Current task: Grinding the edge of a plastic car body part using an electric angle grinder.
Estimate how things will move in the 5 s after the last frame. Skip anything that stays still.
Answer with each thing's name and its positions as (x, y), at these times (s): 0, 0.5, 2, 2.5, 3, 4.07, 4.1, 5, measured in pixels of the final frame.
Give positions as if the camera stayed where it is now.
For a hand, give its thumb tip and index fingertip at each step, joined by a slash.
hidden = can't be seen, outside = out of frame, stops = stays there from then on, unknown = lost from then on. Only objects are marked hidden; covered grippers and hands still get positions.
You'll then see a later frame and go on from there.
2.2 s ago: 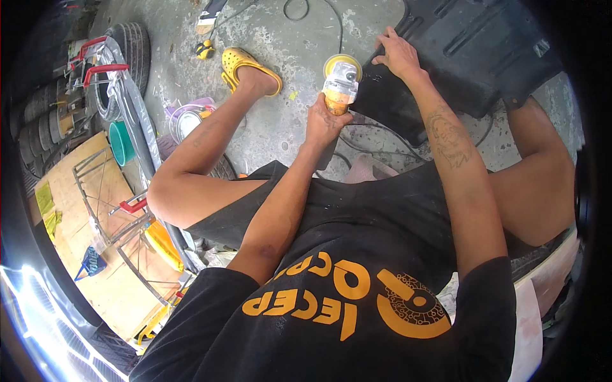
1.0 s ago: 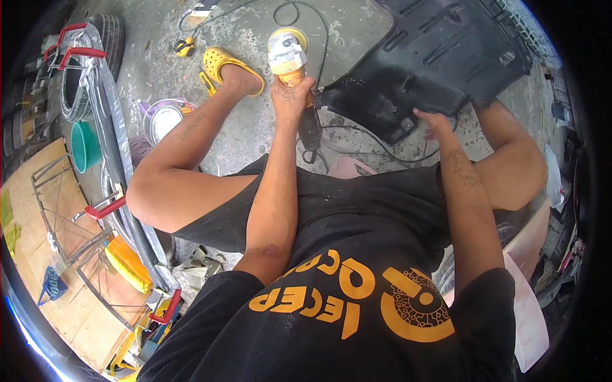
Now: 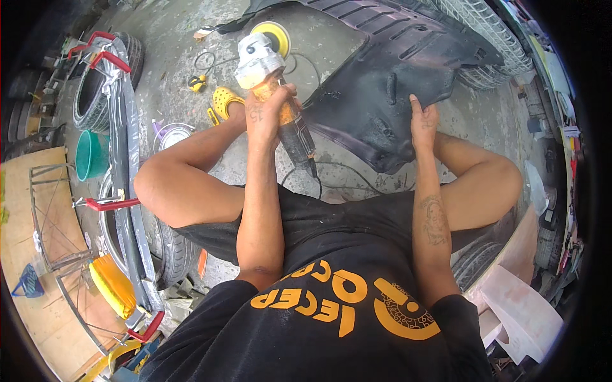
yellow angle grinder: (270, 89) (268, 94) (313, 87) (352, 95) (354, 100) (366, 97) stops
black plastic car body panel: (394, 62) (434, 43) (465, 47) (460, 51) stops
left hand: (291, 88)/(283, 82) (291, 93)/(283, 81) (336, 97)/(327, 91) (368, 116)/(353, 96) (371, 120)/(356, 101) (385, 114)/(368, 94) (385, 114)/(369, 93) (382, 115)/(364, 96)
right hand: (411, 95)/(417, 108) (476, 47)/(476, 49) (419, 125)/(410, 127) (405, 111)/(403, 107) (409, 108)/(403, 108) (404, 102)/(394, 103) (402, 103)/(390, 104) (371, 120)/(375, 107)

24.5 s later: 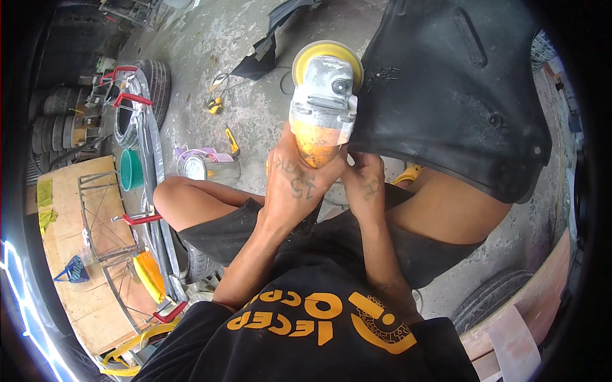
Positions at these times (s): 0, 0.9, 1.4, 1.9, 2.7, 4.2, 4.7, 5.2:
yellow angle grinder: (319, 133) (320, 130) (321, 129) (319, 128) (322, 127) (315, 128) (312, 127) (302, 128)
black plastic car body panel: (442, 48) (443, 46) (443, 46) (441, 46) (442, 46) (440, 45) (432, 40) (437, 42)
right hand: (335, 151)/(339, 133) (333, 151)/(340, 134) (333, 150)/(340, 134) (334, 151)/(339, 134) (333, 149)/(338, 137) (331, 151)/(336, 138) stops

